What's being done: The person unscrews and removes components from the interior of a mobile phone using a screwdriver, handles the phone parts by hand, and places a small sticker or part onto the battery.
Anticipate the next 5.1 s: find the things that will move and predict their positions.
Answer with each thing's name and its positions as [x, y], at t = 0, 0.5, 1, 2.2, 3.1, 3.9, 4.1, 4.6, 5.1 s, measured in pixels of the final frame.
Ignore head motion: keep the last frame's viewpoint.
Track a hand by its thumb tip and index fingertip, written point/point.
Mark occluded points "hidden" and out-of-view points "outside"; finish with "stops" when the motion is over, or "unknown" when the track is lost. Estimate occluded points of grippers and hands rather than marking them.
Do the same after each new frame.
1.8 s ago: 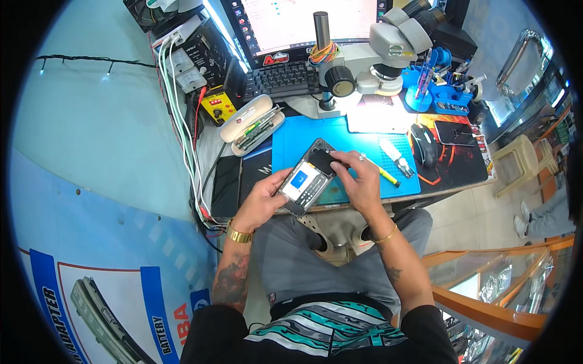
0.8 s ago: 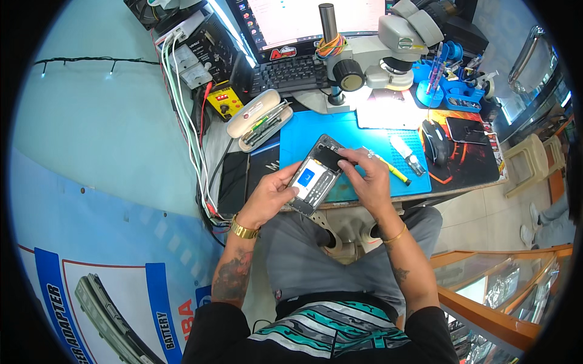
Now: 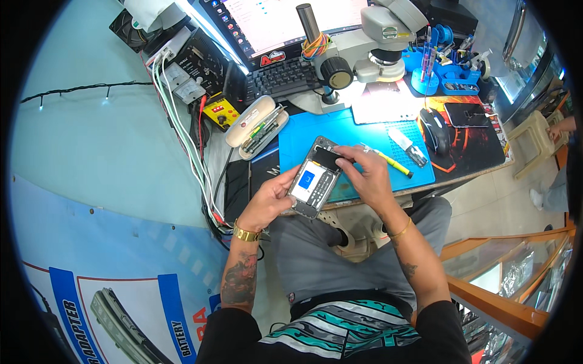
opened smartphone with exposed battery: [314, 178] [316, 177] [335, 179] [333, 175] stops
yellow-green precision screwdriver: [392, 162] [392, 162] [392, 162] [389, 155] [361, 176] [348, 169] [355, 173] [361, 170] [355, 177]
left hand: [296, 201]/[303, 164] [298, 198]/[305, 165] [306, 181]/[333, 161] [351, 195]/[338, 158] [330, 184]/[336, 170] [331, 193]/[349, 184] stops
right hand: [339, 162]/[336, 149] [341, 162]/[338, 149] [361, 180]/[363, 157] [402, 169]/[407, 159] [374, 174]/[370, 168] [354, 173]/[353, 163] [356, 172]/[353, 161] [365, 174]/[358, 163] [364, 180]/[349, 171]

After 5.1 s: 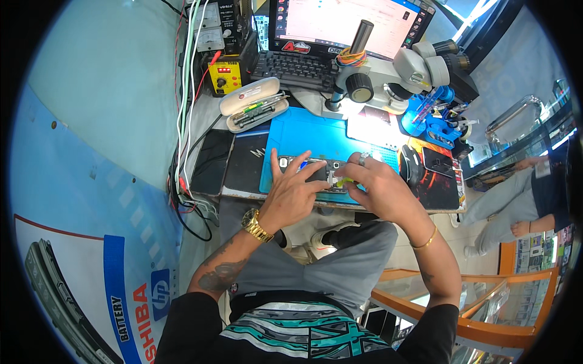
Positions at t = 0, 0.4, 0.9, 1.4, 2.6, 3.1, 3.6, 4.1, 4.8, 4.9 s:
opened smartphone with exposed battery: [312, 174] [313, 175] [312, 174] [314, 175] [311, 172] [297, 173] [294, 167] [293, 126] [310, 84] [314, 79]
yellow-green precision screwdriver: [347, 181] [364, 174] [349, 192] [364, 172] [314, 215] [303, 205] [299, 213] [316, 185] [346, 133] [343, 135]
left hand: [310, 192]/[325, 189] [312, 189]/[323, 169] [305, 192]/[309, 158] [321, 191]/[320, 155] [294, 194]/[296, 154] [280, 187]/[280, 169] [270, 183]/[273, 164] [266, 151]/[263, 125] [278, 105]/[278, 77] [281, 97]/[281, 70]
right hand: [350, 186]/[341, 175] [366, 174]/[366, 164] [357, 196]/[358, 191] [366, 172]/[369, 159] [309, 188]/[323, 177] [306, 174]/[317, 171] [299, 183]/[314, 166] [296, 141]/[311, 123] [345, 94]/[348, 72] [344, 98]/[351, 65]

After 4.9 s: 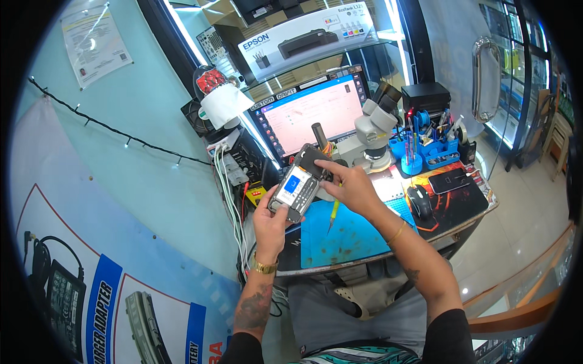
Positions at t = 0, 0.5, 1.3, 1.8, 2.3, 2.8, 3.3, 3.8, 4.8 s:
opened smartphone with exposed battery: [300, 184] [295, 176] [299, 173] [309, 173] [314, 168] [302, 174] [299, 174] [302, 169] [343, 237]
yellow-green precision screwdriver: [334, 210] [324, 220] [324, 226] [328, 227] [347, 209] [336, 204] [330, 217] [330, 221] [371, 220]
left hand: [285, 203]/[281, 186] [282, 198]/[276, 179] [285, 201]/[278, 178] [304, 195]/[294, 178] [302, 199]/[294, 175] [285, 207]/[278, 179] [283, 206]/[277, 178] [276, 192]/[274, 171] [335, 250]/[319, 226]
right hand: [323, 186]/[318, 162] [314, 202]/[316, 152] [310, 209]/[315, 155] [321, 204]/[328, 149] [333, 179]/[336, 144] [330, 173]/[328, 145] [322, 180]/[324, 147] [324, 184]/[329, 146] [369, 216]/[365, 198]

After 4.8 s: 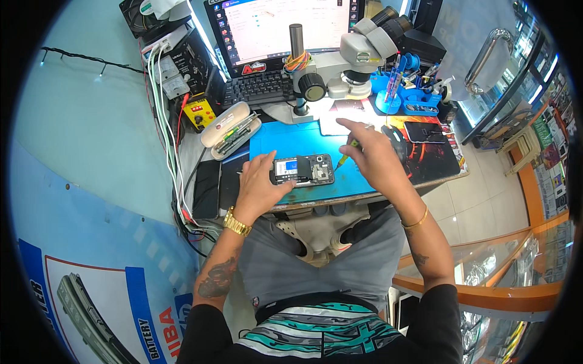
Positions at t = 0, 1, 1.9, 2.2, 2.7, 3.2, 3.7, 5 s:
yellow-green precision screwdriver: [346, 156] [341, 164] [339, 169] [342, 166] [335, 169] [335, 169] [335, 169] [347, 160]
left hand: [291, 185]/[272, 153] [326, 189]/[323, 162] [324, 186]/[332, 179] unknown
right hand: [344, 150]/[341, 127] [340, 158]/[335, 138] [341, 162]/[340, 152] [342, 157]/[344, 146] [331, 162]/[317, 145] [335, 164]/[321, 138] [336, 168]/[331, 149] [341, 165]/[335, 151]

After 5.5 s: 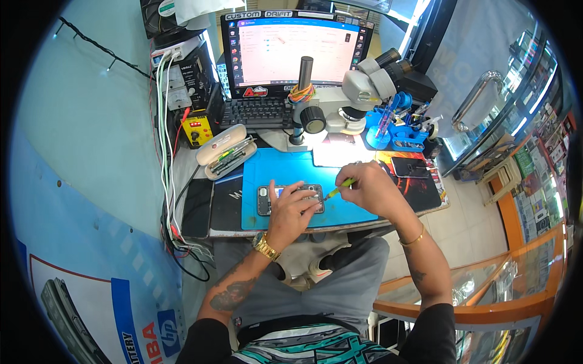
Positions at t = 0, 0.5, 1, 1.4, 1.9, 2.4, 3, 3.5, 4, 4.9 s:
yellow-green precision screwdriver: [339, 188] [336, 188] [329, 192] [329, 186] hidden hidden [330, 179] [330, 177] [319, 184] hidden
left hand: [317, 209]/[317, 204] [316, 203]/[313, 187] [299, 185]/[293, 186] [331, 196]/[332, 189] [326, 192]/[322, 184] [330, 194]/[324, 184] [314, 203]/[311, 195] [312, 185]/[314, 182] [318, 187]/[324, 182] [318, 183]/[316, 183]
right hand: [344, 191]/[344, 184] [337, 188]/[340, 182] [329, 185]/[331, 176] [325, 180]/[321, 157] [323, 183]/[317, 164] [316, 180]/[320, 167] [332, 180]/[324, 165] [327, 179]/[325, 164] [318, 177]/[316, 166] [308, 174]/[304, 157]

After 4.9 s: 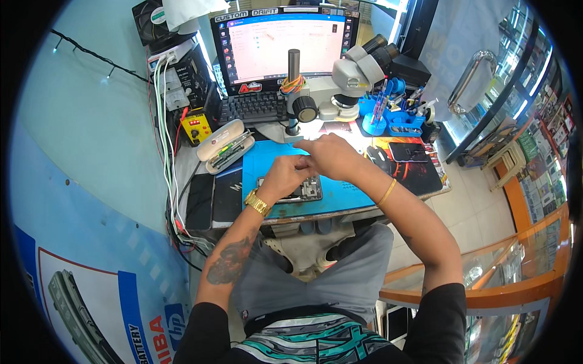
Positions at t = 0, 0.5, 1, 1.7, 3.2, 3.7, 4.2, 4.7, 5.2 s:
yellow-green precision screwdriver: hidden hidden hidden [314, 172] [345, 172] [334, 172] [318, 165] [321, 166] [323, 167]
left hand: [315, 171]/[314, 172] [318, 173]/[315, 169] [319, 175]/[316, 169] [307, 193]/[304, 180] [299, 203]/[289, 175] [305, 204]/[297, 173] [326, 170]/[328, 169] [329, 170]/[323, 167] [316, 195]/[310, 166]
right hand: [305, 163]/[300, 146] [306, 165]/[298, 146] [308, 161]/[305, 144] [317, 167]/[311, 153] [348, 171]/[348, 167] [337, 169]/[340, 166] [314, 161]/[301, 139] [318, 160]/[313, 144] [321, 163]/[311, 143]

